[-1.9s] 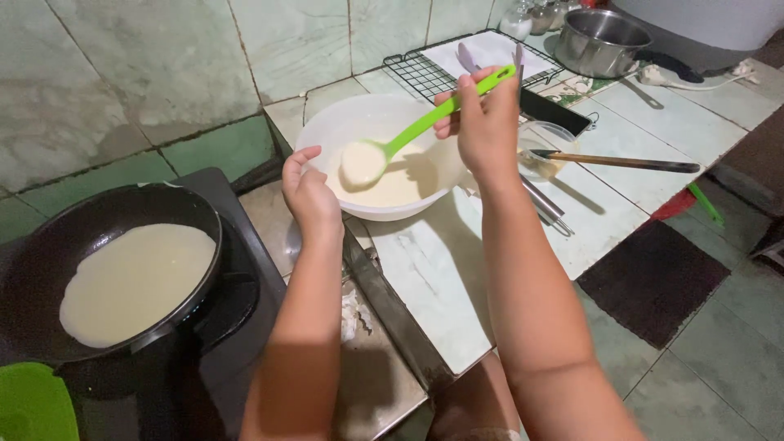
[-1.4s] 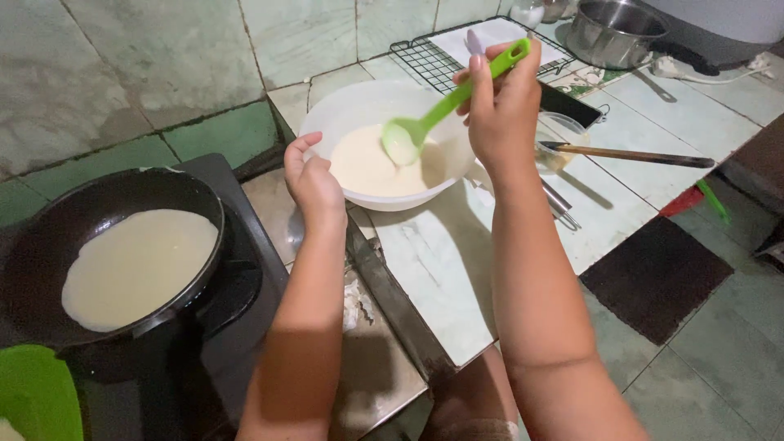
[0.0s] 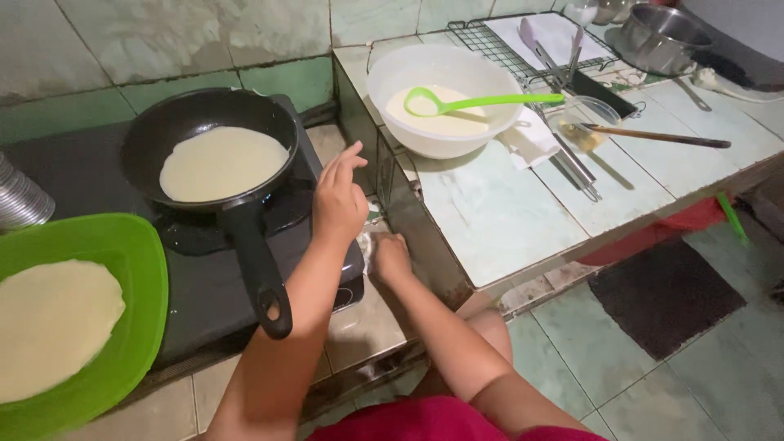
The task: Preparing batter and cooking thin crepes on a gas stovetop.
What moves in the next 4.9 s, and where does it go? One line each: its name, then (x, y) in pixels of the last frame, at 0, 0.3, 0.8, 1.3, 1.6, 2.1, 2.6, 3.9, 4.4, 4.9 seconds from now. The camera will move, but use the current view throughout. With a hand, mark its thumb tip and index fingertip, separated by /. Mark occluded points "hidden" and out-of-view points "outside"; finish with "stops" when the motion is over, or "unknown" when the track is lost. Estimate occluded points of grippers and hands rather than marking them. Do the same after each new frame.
green plastic ladle: (473, 102) (473, 102) (473, 102) (473, 102) (473, 102) (473, 102) (473, 102) (473, 102) (468, 88) (457, 63)
left hand: (348, 184)/(359, 162) (349, 184)/(359, 161) (353, 189)/(363, 171) (356, 191)/(367, 175) (360, 192)/(372, 175) (359, 191)/(368, 174) (360, 192)/(369, 176) (406, 126)/(395, 83) (420, 108)/(378, 72) (444, 142)/(384, 96)
right hand: (378, 254)/(372, 238) (365, 251)/(363, 247) (344, 213)/(345, 203) (355, 220)/(360, 220) (341, 231)/(340, 223) (341, 216)/(344, 205) (358, 226)/(362, 223) (600, 3)/(630, 12) (516, 63)/(535, 61) (493, 38)/(491, 38)

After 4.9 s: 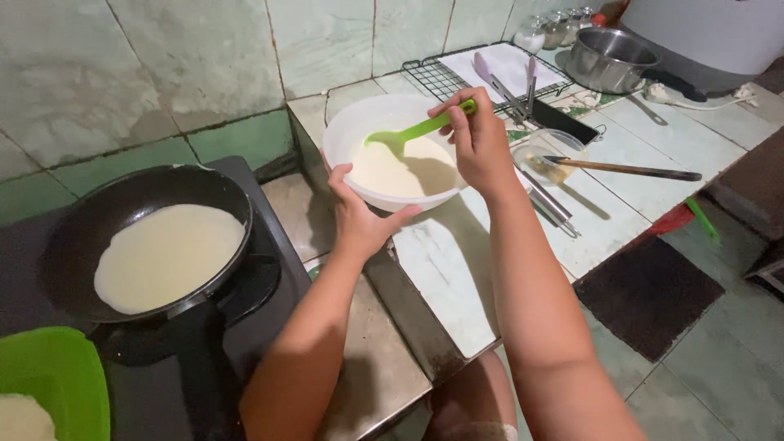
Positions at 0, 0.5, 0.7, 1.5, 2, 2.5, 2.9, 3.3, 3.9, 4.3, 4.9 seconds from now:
green plastic ladle: (420, 129) (466, 138) (470, 148) (445, 112) (457, 128) (450, 135) (445, 144) (466, 112) (418, 133) (472, 140) (445, 128)
right hand: (454, 105)/(453, 105) (489, 92)/(488, 95) (516, 85)/(512, 97) (514, 97)/(511, 99) (488, 92)/(488, 96) (494, 94)/(489, 102) (520, 92)/(510, 101) (553, 79)/(541, 79) (460, 110)/(465, 108) (495, 87)/(501, 89) (512, 88)/(509, 93)

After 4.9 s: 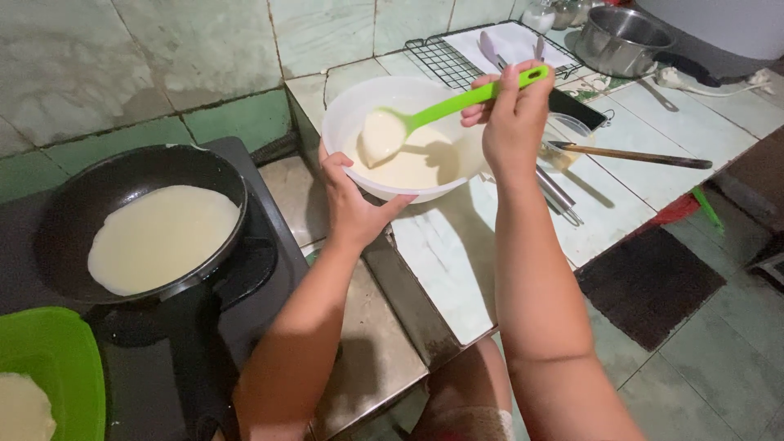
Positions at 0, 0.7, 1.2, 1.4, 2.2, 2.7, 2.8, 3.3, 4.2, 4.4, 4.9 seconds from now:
green plastic ladle: (443, 109) (420, 119) (399, 127) (425, 134) (394, 121) (437, 125) (447, 109) (403, 108) (431, 118) (420, 107) (385, 126)
left hand: (411, 191)/(350, 158) (411, 192)/(349, 158) (408, 188)/(348, 157) (407, 189)/(347, 158) (405, 191)/(347, 155) (378, 174)/(316, 145) (396, 178)/(322, 151) (385, 178)/(351, 143) (384, 177)/(319, 151) (389, 181)/(318, 155) (374, 184)/(339, 141)
right hand: (513, 68)/(510, 73) (408, 108)/(423, 101) (418, 112)/(428, 104) (458, 99)/(463, 93) (405, 119)/(415, 107) (471, 97)/(482, 87) (480, 82)/(491, 75) (408, 109)/(418, 94) (450, 92)/(462, 83) (429, 96)/(443, 79) (405, 119)/(413, 107)

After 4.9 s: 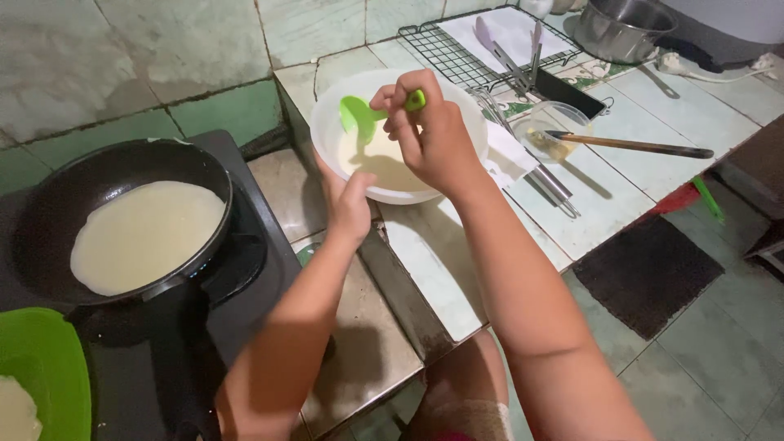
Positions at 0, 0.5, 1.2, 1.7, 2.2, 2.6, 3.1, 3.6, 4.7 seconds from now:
green plastic ladle: (376, 114) (422, 110) (374, 123) (425, 109) (373, 112) (379, 133) (405, 105) (368, 122) (372, 123)
left hand: (367, 175)/(330, 131) (344, 159)/(309, 134) (377, 185)/(333, 144) (366, 172)/(315, 145) (389, 191)/(340, 147) (351, 173)/(331, 129) (394, 184)/(320, 156) (372, 180)/(329, 138) (376, 186)/(316, 145)
right hand: (397, 107)/(405, 94) (450, 91)/(463, 84) (393, 119)/(398, 103) (445, 78)/(458, 70) (383, 120)/(383, 105) (411, 123)/(411, 105) (414, 99)/(422, 79) (390, 119)/(393, 106) (390, 121)/(398, 108)

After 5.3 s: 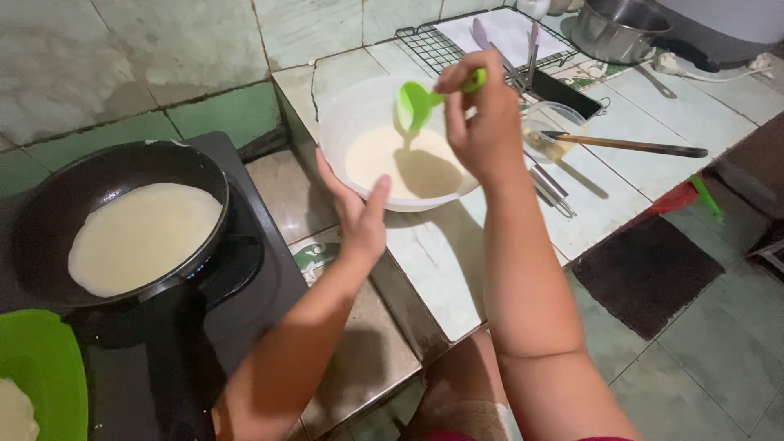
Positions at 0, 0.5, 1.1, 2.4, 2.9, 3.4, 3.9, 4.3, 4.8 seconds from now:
green plastic ladle: (435, 98) (371, 125) (406, 108) (381, 101) (385, 134) (405, 106) (383, 138) (412, 105) (372, 121)
left hand: (384, 181)/(321, 148) (379, 190)/(321, 141) (398, 189)/(322, 156) (385, 186)/(320, 148) (346, 169)/(328, 125) (390, 189)/(321, 154) (360, 178)/(326, 131) (392, 186)/(318, 148) (371, 183)/(321, 138)
right hand: (455, 83)/(462, 70) (395, 127)/(397, 108) (418, 107)/(424, 90) (383, 117)/(386, 107) (420, 126)/(416, 110) (398, 107)/(401, 96) (413, 129)/(409, 110) (425, 90)/(437, 74) (394, 115)/(402, 103)

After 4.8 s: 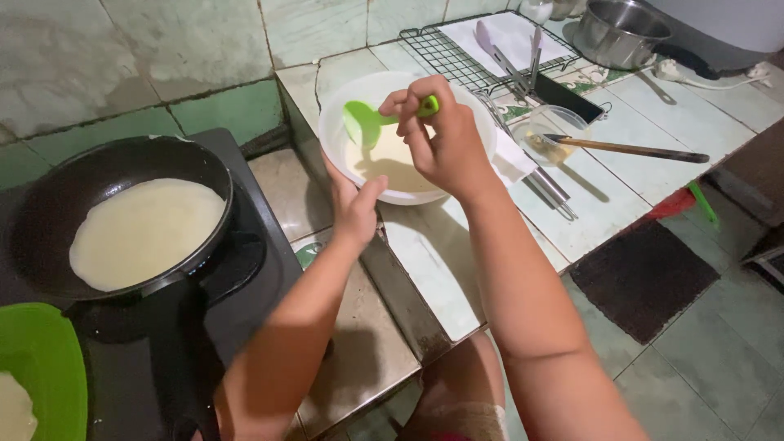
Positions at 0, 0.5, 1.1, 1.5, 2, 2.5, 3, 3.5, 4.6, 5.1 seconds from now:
green plastic ladle: (383, 119) (449, 131) (445, 110) (447, 133) (463, 109) (438, 105) (479, 123) (429, 123) (451, 120) (447, 105)
left hand: (380, 181)/(330, 136) (361, 176)/(326, 129) (360, 176)/(327, 133) (360, 174)/(327, 134) (360, 175)/(326, 131) (393, 184)/(331, 132) (413, 197)/(328, 134) (411, 201)/(328, 135) (415, 199)/(330, 138) (401, 179)/(350, 146)
right hand: (406, 113)/(414, 101) (475, 77)/(487, 71) (469, 71)/(485, 68) (473, 81)/(488, 74) (487, 67)/(500, 61) (462, 79)/(471, 73) (499, 70)/(508, 69) (480, 78)/(483, 81) (458, 71)/(471, 63) (475, 61)/(481, 55)

